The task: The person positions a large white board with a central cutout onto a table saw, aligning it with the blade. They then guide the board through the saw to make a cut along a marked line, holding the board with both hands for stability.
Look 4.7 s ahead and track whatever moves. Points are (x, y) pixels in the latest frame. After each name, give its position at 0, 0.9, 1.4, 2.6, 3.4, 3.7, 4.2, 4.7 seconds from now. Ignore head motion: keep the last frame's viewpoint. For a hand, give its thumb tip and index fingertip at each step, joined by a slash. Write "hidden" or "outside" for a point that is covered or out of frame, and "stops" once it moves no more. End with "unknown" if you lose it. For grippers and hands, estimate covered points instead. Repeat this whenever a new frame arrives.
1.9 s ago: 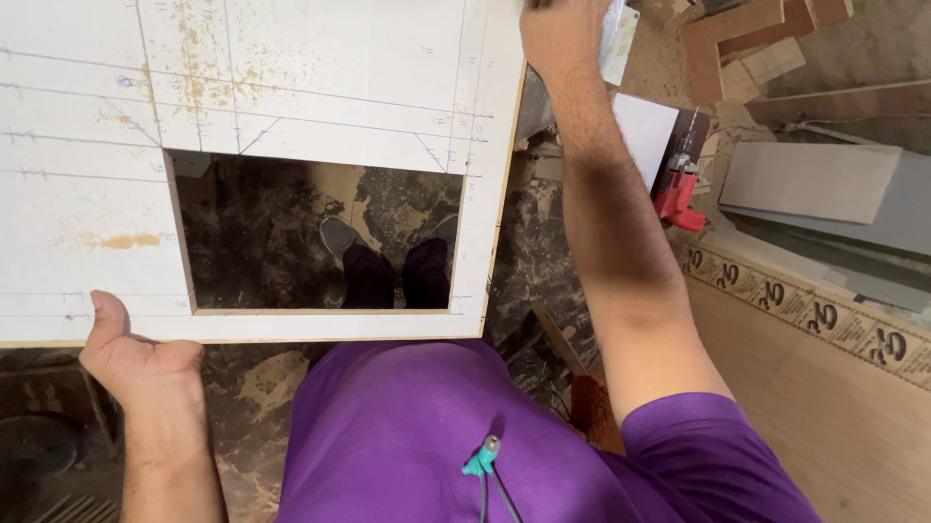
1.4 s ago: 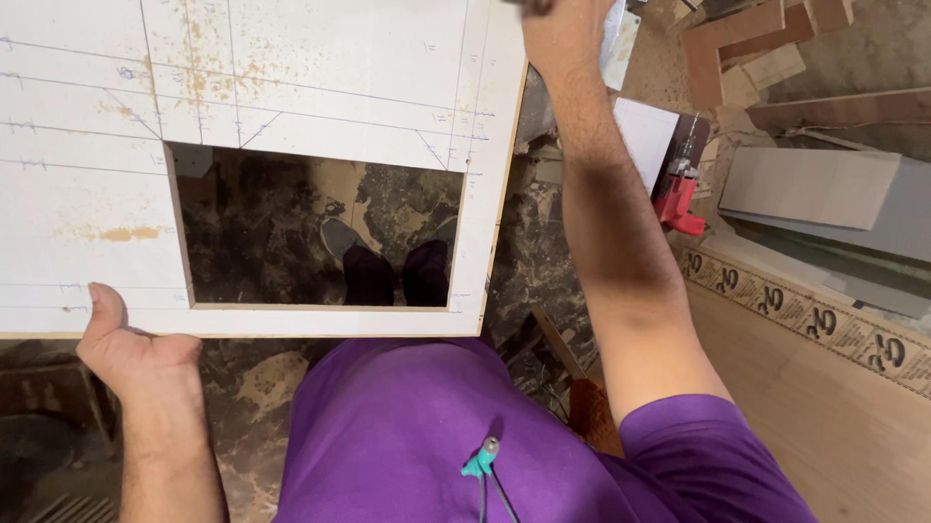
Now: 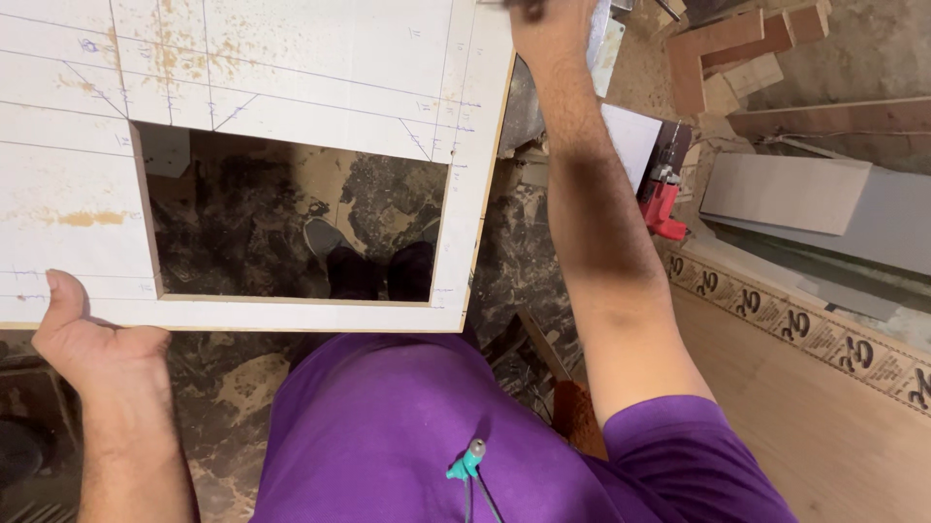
large white board with rectangular cutout: (180, 70) (183, 57) (180, 51) (175, 38) (179, 47) stops
left hand: (49, 271)/(70, 246) (58, 267)/(77, 240) (64, 261)/(80, 234) (58, 244)/(76, 215) (64, 253)/(83, 227) (65, 251)/(83, 228) (64, 250)/(82, 223) (66, 245)/(80, 218)

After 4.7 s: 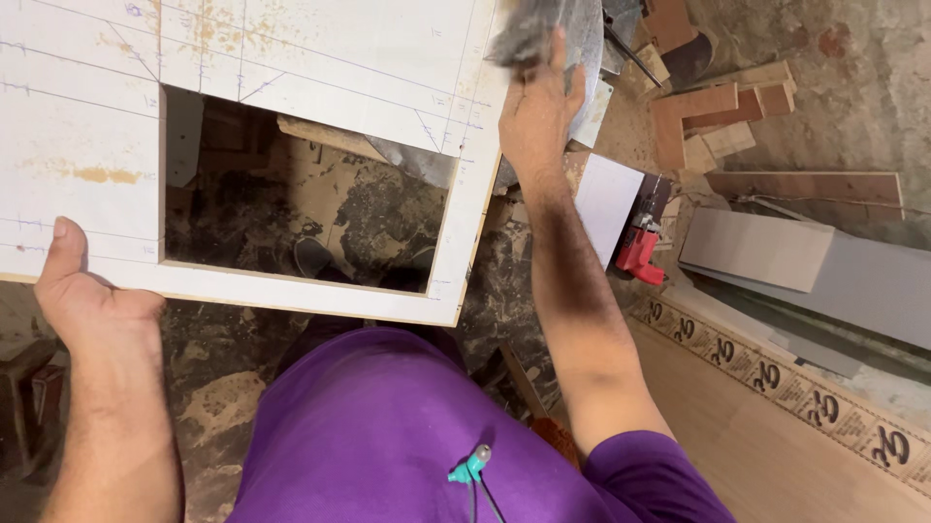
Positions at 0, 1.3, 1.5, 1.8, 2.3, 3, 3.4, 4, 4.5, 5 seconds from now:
large white board with rectangular cutout: (204, 46) (197, 53) (197, 56) (198, 56) (194, 57) (193, 53) (191, 52) (190, 48) (137, 66) (134, 65)
left hand: (58, 222)/(76, 199) (50, 215)/(69, 188) (50, 216)/(66, 192) (49, 209)/(68, 184) (48, 205)/(65, 176) (46, 201)/(66, 174) (49, 197)/(70, 169) (51, 199)/(69, 171) (43, 193)/(66, 162) (45, 191)/(65, 164)
right hand: (514, 67)/(523, 40) (516, 67)/(522, 38) (519, 63)/(531, 25) (518, 62)/(530, 35) (517, 56)/(522, 44) (523, 62)/(533, 39) (530, 57)/(534, 30) (532, 67)/(522, 44) (521, 65)/(540, 19) (531, 57)/(518, 43)

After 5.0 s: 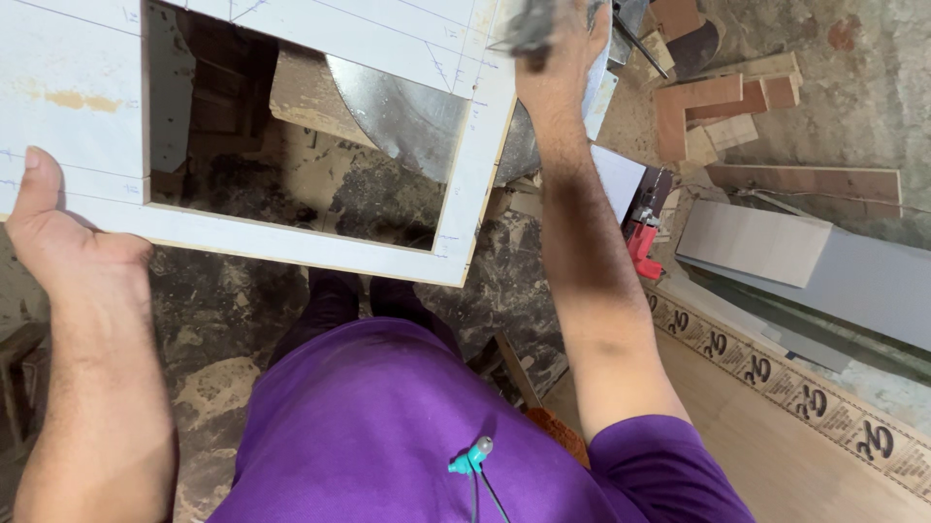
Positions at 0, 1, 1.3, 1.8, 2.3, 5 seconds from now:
large white board with rectangular cutout: (128, 22) (126, 4) (128, 2) (131, 9) (128, 22) hidden
left hand: (32, 152)/(54, 127) (41, 154)/(62, 131) (43, 152)/(63, 128) (41, 150)/(58, 131) (33, 142)/(52, 117) outside
right hand: (537, 36)/(524, 20) (532, 32)/(534, 2) (529, 19)/outside (524, 25)/(534, 12) outside unknown

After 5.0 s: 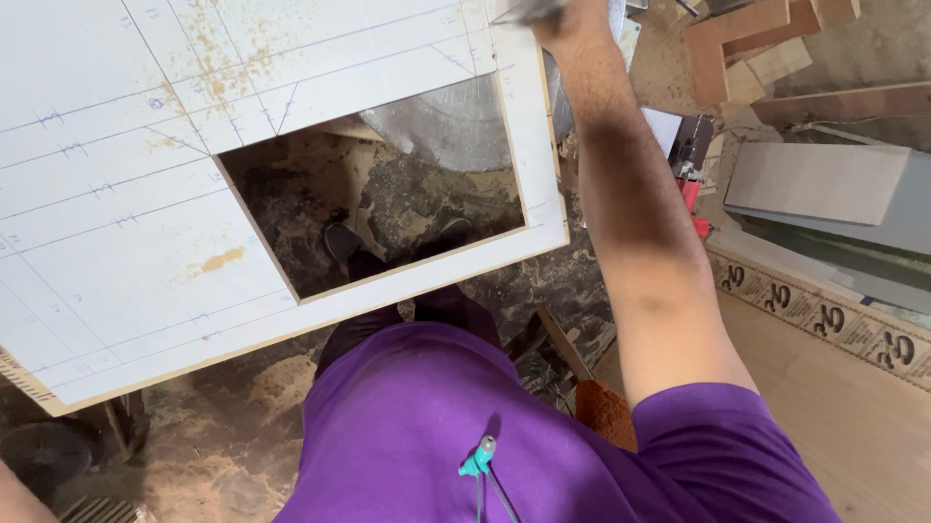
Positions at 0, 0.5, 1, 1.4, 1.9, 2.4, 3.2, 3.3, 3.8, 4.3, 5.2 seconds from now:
large white board with rectangular cutout: hidden (227, 110) (286, 123) (309, 128) (419, 158) (452, 166) stops
left hand: (30, 310)/(28, 309) (73, 322)/(60, 301) (165, 333)/(158, 313) (256, 361)/(256, 346) (460, 370)/(459, 356) (231, 334)/(277, 331) (289, 332)/(299, 336) (288, 333)/(301, 336) (291, 327)/(298, 333) (287, 324)/(289, 326) (287, 319)/(292, 321)

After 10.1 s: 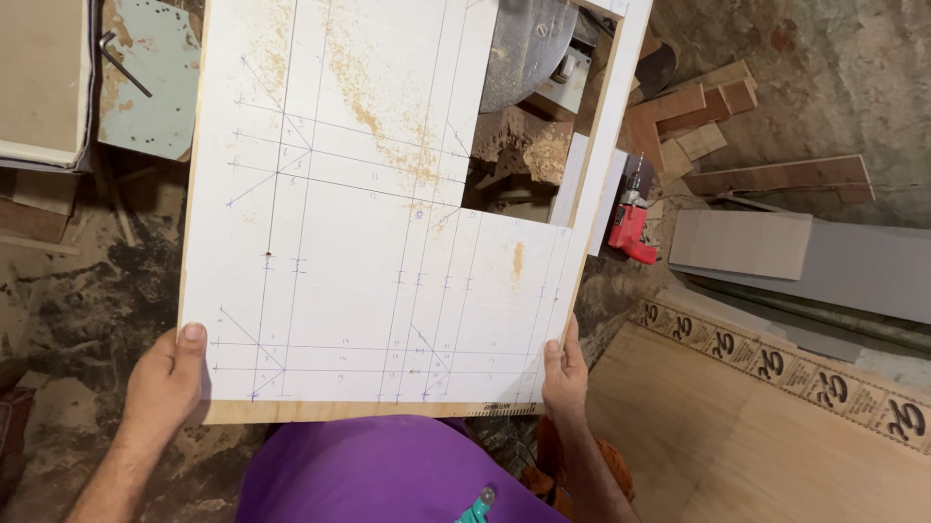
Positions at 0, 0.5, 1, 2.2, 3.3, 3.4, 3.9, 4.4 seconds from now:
large white board with rectangular cutout: (388, 187) (387, 187) (388, 186) (389, 181) (388, 175) stops
left hand: (195, 327)/(198, 334) (193, 327)/(196, 332) (194, 325)/(193, 330) (194, 316)/(195, 324) (192, 311)/(191, 318) (192, 311)/(193, 318) (200, 308)/(201, 315) (193, 305)/(197, 314)
right hand: (551, 343)/(569, 317) (550, 341)/(567, 315) (551, 340)/(568, 313) (550, 335)/(569, 309) (549, 331)/(566, 305) (548, 330)/(567, 305) (554, 326)/(570, 299) (550, 324)/(567, 297)

